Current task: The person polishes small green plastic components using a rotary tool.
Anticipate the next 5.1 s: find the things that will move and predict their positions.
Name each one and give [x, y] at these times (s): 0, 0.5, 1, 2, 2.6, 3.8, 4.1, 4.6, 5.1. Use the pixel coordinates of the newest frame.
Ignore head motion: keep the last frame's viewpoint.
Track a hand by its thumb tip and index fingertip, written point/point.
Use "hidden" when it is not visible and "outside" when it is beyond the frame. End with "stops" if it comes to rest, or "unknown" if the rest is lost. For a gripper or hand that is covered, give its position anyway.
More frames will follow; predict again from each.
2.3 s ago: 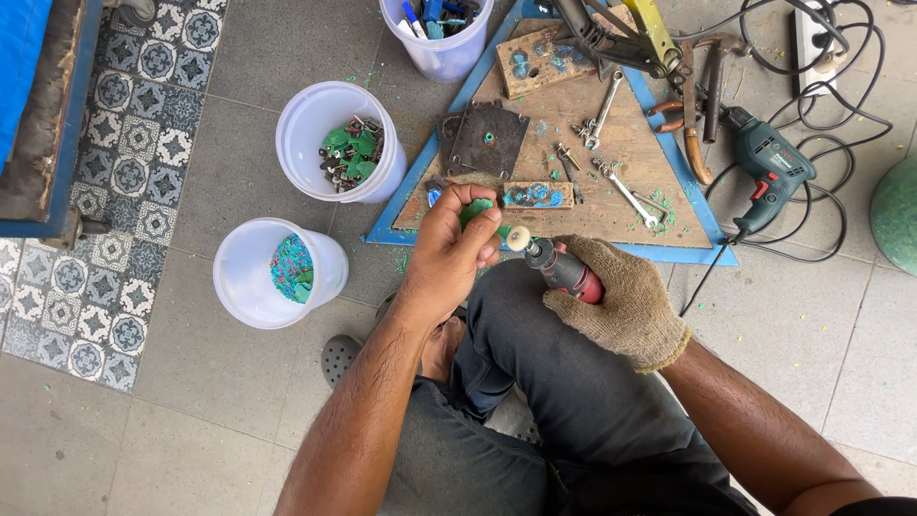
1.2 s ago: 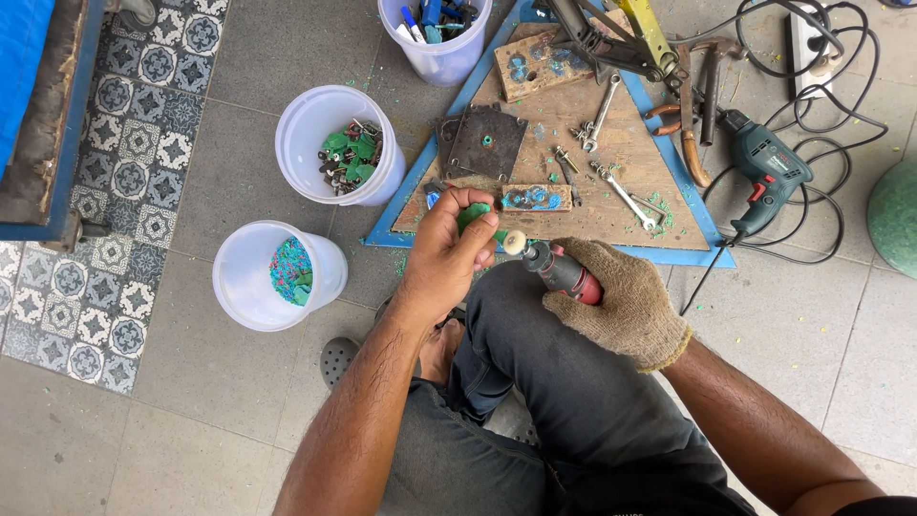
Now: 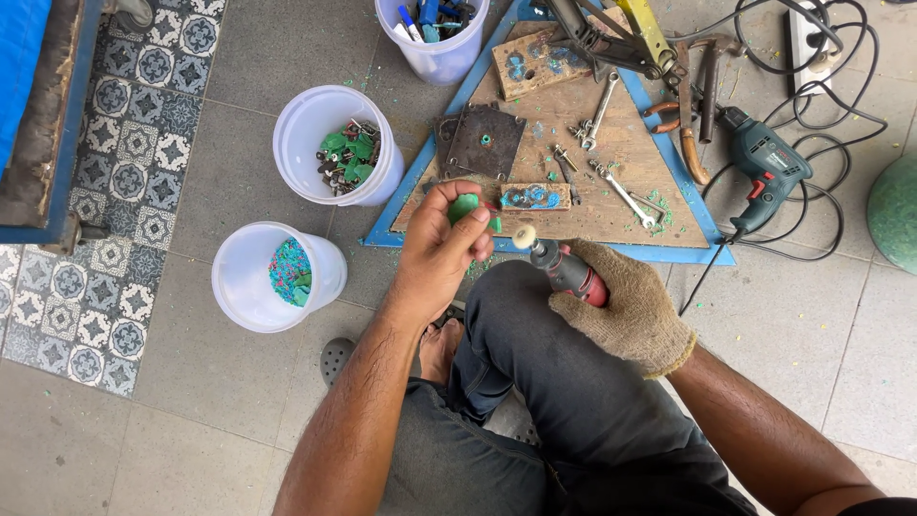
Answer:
small green plastic piece: [470, 211] [474, 215] [486, 226] [486, 216] [476, 218] stops
left hand: [483, 212]/[482, 197] [486, 219]/[473, 206] [495, 225]/[488, 222] [493, 214]/[485, 213] [472, 212]/[468, 213] stops
right hand: [552, 310]/[567, 247] [564, 289]/[581, 234] [553, 295]/[567, 239] [558, 274]/[569, 239] [540, 288]/[557, 240] stops

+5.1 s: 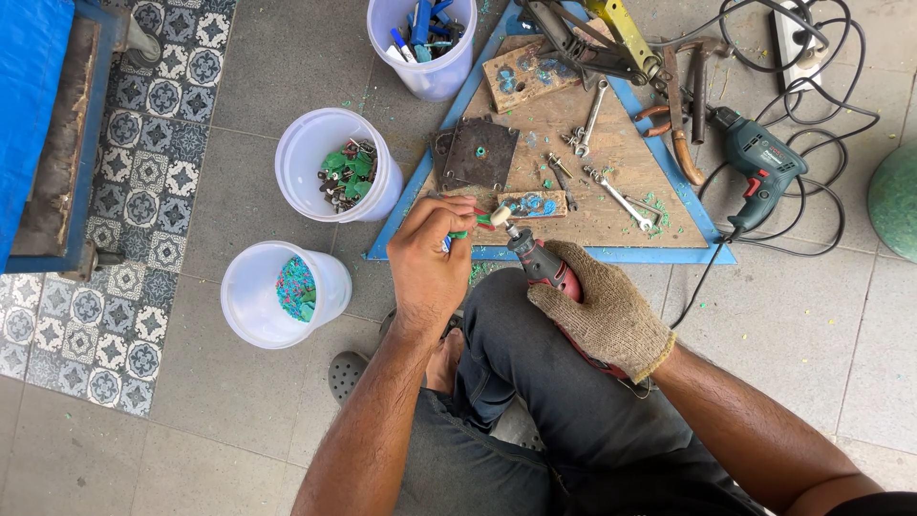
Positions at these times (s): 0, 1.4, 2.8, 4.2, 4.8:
left hand: [467, 225]/[465, 225] [484, 226]/[473, 220] [484, 222]/[472, 220] [475, 221]/[488, 216] [475, 221]/[486, 219]

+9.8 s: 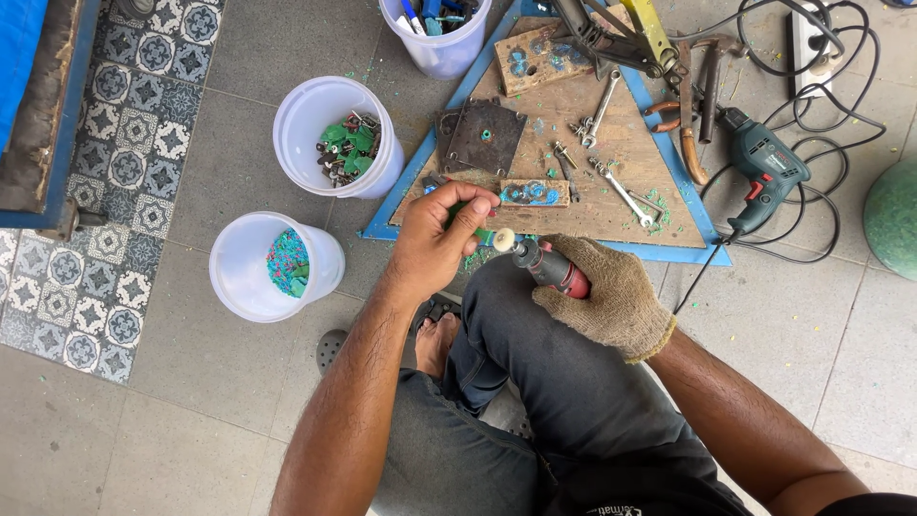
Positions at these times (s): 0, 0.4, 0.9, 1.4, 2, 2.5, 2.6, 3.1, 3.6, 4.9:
small green plastic piece: [473, 225] [474, 225] [473, 225] [464, 213] [473, 208] [475, 210] [477, 206] [474, 205] stops
left hand: [485, 202]/[494, 205] [487, 204]/[494, 206] [487, 204]/[495, 206] [489, 200]/[487, 194] [489, 196]/[482, 186] [488, 196]/[481, 186] [490, 197]/[482, 187] [489, 196]/[483, 187] [485, 193]/[476, 181] [488, 195]/[481, 179]
right hand: [535, 302]/[547, 242] [534, 300]/[544, 239] [534, 301]/[546, 241] [533, 298]/[546, 239] [533, 297]/[547, 236] [532, 298]/[547, 238] [534, 289]/[548, 231] [530, 286]/[549, 224] [533, 286]/[551, 224] [534, 294]/[547, 233]

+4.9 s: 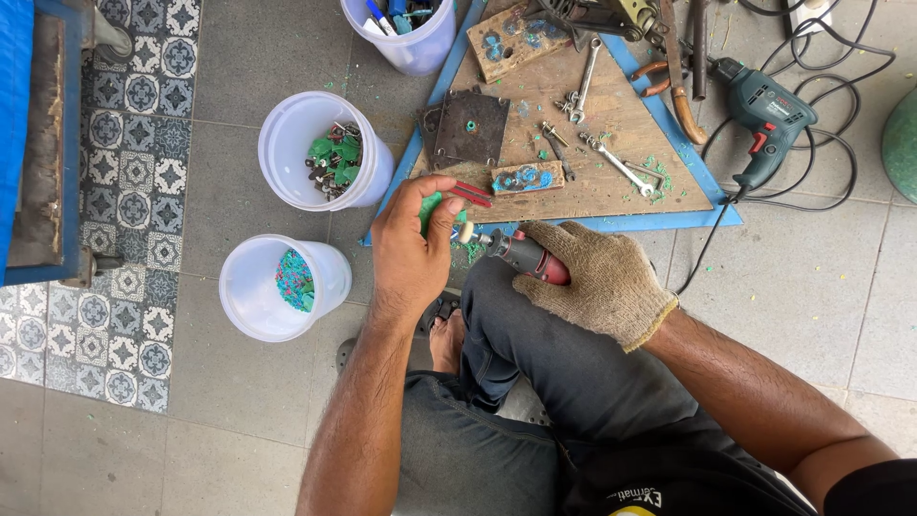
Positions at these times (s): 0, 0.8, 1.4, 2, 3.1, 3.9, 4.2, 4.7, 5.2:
small green plastic piece: [437, 211] [428, 206] [442, 208] [445, 216] [443, 222] [448, 224] stops
red and grey rotary tool: [533, 258] [538, 249] stops
left hand: [456, 198]/[446, 182] [436, 193]/[437, 192] [455, 212]/[448, 200] [452, 216]/[449, 211] [445, 217]/[444, 219] [451, 221]/[449, 221] stops
right hand: [518, 291]/[525, 226] [521, 289]/[534, 221] [523, 275]/[537, 214] stops

